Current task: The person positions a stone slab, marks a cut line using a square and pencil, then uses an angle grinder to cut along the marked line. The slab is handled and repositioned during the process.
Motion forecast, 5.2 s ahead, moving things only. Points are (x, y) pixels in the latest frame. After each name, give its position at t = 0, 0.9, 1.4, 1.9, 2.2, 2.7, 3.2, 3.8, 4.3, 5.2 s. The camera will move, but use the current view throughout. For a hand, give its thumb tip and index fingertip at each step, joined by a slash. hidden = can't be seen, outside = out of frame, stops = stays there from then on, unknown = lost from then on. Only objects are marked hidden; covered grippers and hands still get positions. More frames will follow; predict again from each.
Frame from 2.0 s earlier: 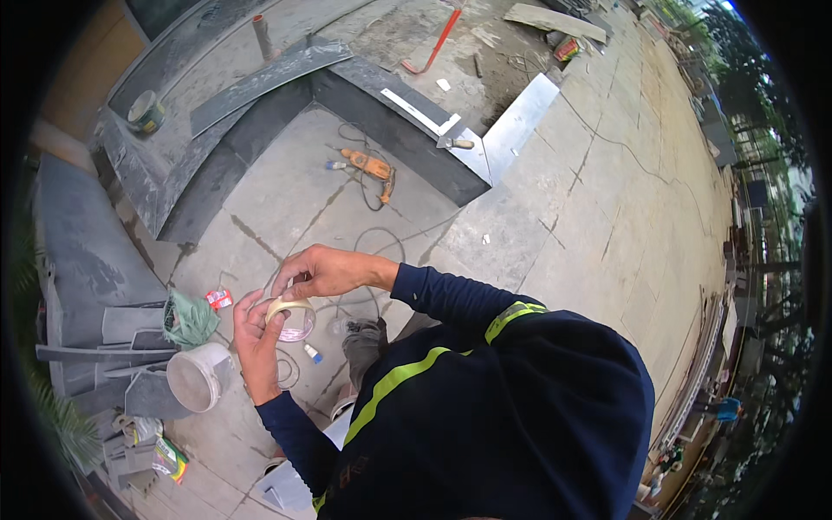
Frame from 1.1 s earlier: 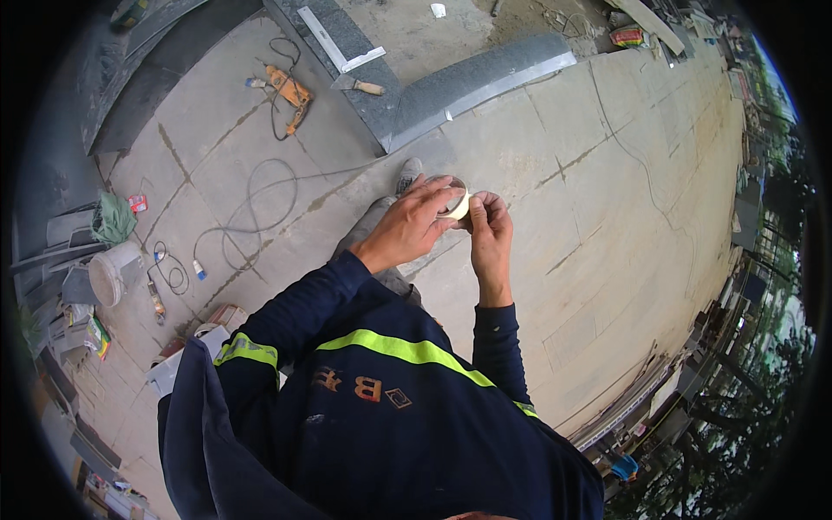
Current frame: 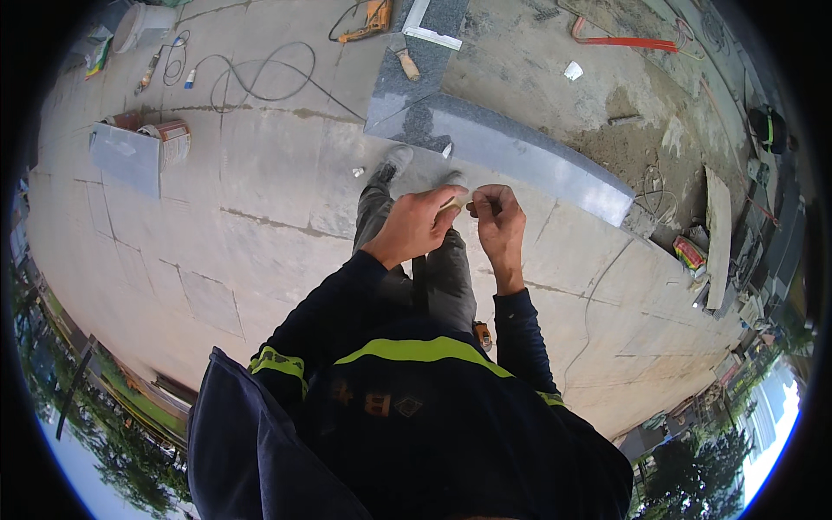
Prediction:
masking tape roll: (451, 204) (351, 167) (345, 152) (350, 145) (358, 147) (360, 143) (364, 137) (362, 139) (362, 139) (356, 147)
left hand: (453, 211)/(458, 191) (348, 175)/(357, 153) (359, 154)/(361, 141) (361, 147)/(362, 139) (368, 145)/(367, 148) (372, 138)/(371, 143) (375, 133)/(371, 139) (373, 135)/(367, 144) (372, 133)/(365, 143) (365, 144)/(365, 141)
right hand: (476, 195)/(477, 194) (379, 155)/(380, 156) (394, 139)/(397, 139) (411, 118)/(416, 119) (413, 115)/(417, 116) (420, 111)/(425, 113) (426, 107)/(429, 109) (421, 108)/(425, 111) (417, 107)/(427, 109) (409, 108)/(423, 117)

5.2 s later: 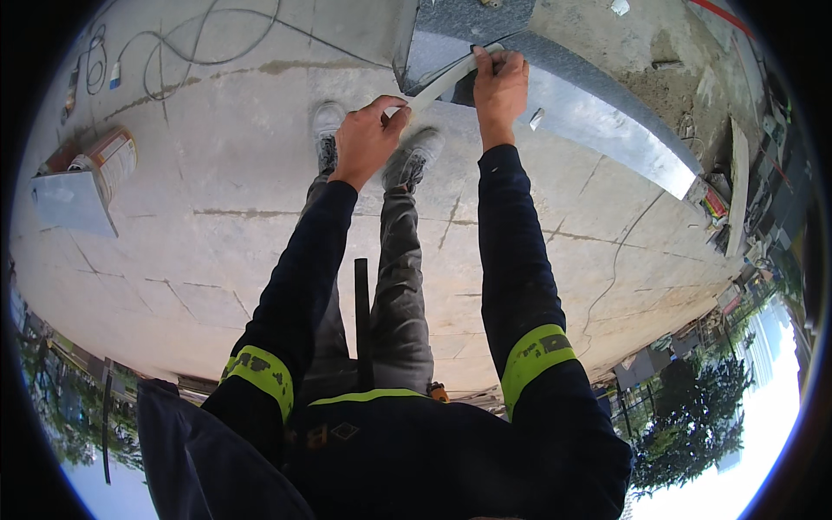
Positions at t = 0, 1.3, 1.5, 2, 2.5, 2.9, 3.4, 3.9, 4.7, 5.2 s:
left hand: (404, 111)/(401, 104) (400, 107)/(400, 102) (401, 107)/(400, 103) (399, 107)/(401, 101) (396, 105)/(397, 103) stops
right hand: (473, 48)/(493, 63) (413, 112)/(436, 78) (429, 97)/(434, 71) (477, 66)/(488, 70) (474, 53)/(494, 63) (474, 53)/(495, 60) (475, 54)/(497, 63) (474, 54)/(496, 64) (440, 72)/(495, 65) (485, 39)/(500, 60)

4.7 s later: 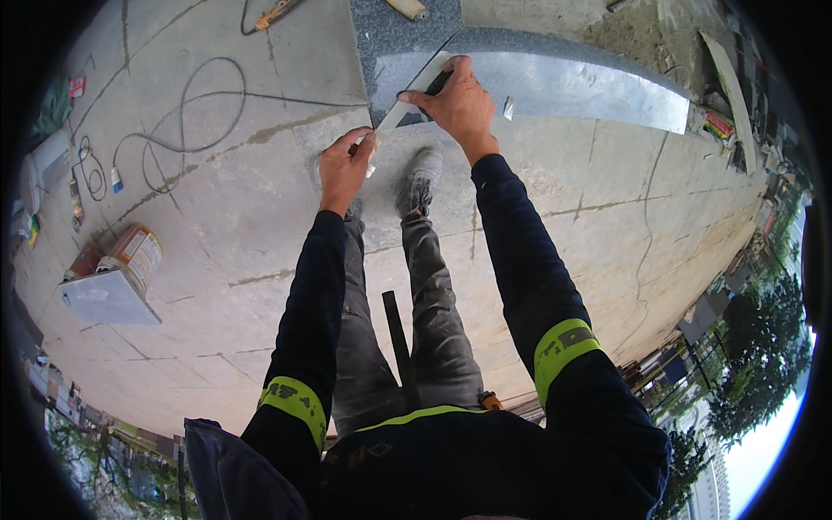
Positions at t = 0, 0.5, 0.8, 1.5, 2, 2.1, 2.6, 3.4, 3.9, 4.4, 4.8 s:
masking tape roll: (364, 149) (365, 147) (366, 146) (369, 164) (339, 126) (353, 108) (356, 113) (389, 41) outside outside outside
metal L-shaped square: hidden hidden hidden hidden hidden hidden outside outside outside (702, 32) (635, 97)
left hand: (371, 136)/(369, 132) (373, 136)/(373, 132) (374, 135)/(374, 132) (367, 141)/(368, 141) (362, 123)/(341, 105) (378, 114)/(354, 85) (384, 121)/(343, 80) (400, 65)/(415, 34) outside (479, 19)/outside (516, 175)/(516, 159)
right hand: (402, 97)/(450, 71) (430, 51)/(452, 65) (397, 101)/(425, 96) (381, 126)/(413, 109) (388, 131)/(415, 112) (385, 133)/(409, 113) (459, 31)/(474, 46) (453, 18)/outside outside (681, 83)/(684, 67) (652, 151)/(648, 119)

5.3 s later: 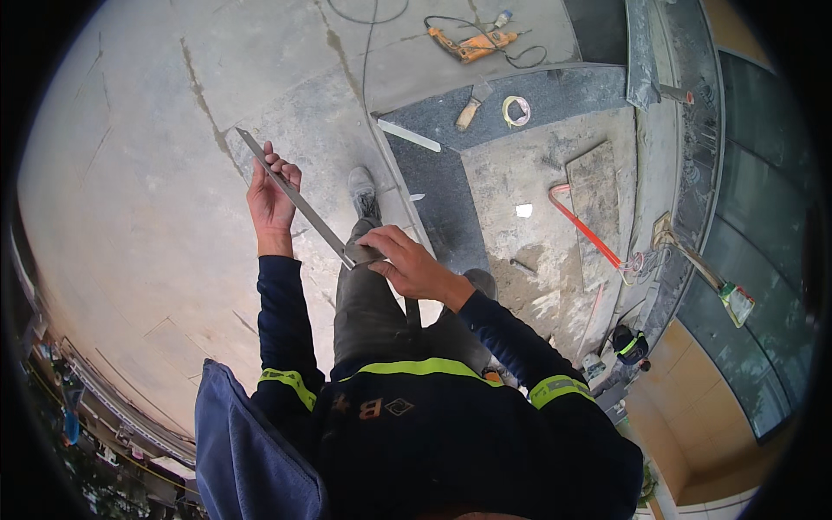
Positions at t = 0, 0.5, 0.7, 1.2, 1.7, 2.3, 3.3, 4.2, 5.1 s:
metal L-shaped square: (316, 221) (357, 176) (391, 166) (429, 153) stops
black pencil: hidden hidden hidden hidden hidden hidden (784, 310) (460, 155) (478, 155)
left hand: (255, 161)/(271, 144) (301, 173)/(300, 169) (344, 156)/(339, 151) (388, 137)/(369, 136) (410, 156)/(393, 152) (543, 192)/(539, 192) (501, 199)/(496, 191) (373, 133)/(370, 134) (376, 136)/(369, 139)
right hand: (373, 267)/(363, 242) (415, 196)/(419, 187) (441, 186)/(442, 183) (460, 171)/(463, 166) (526, 214)/(526, 200) (552, 196)/(543, 179) (758, 369)/(772, 370) (453, 163)/(459, 156) (459, 167)/(471, 168)

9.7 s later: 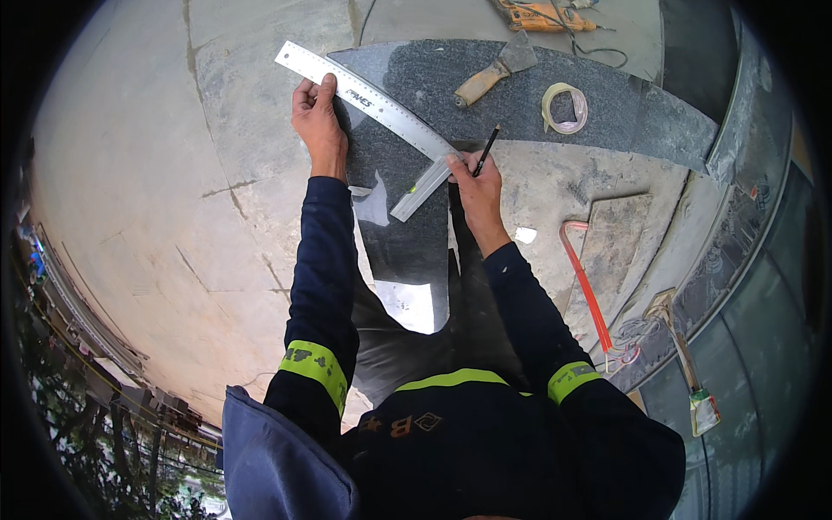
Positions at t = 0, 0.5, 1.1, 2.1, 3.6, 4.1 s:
black pencil: (486, 151) (487, 151) (482, 151) (478, 143) (458, 114) (356, 60)
left hand: (329, 76)/(317, 75) (337, 78)/(318, 79) (409, 125)/(319, 78) stops
right hand: (449, 158)/(466, 166) (450, 158)/(466, 167) (445, 158)/(463, 166) (447, 155)/(461, 161) (454, 137)/(460, 126) (373, 67)/(364, 56)

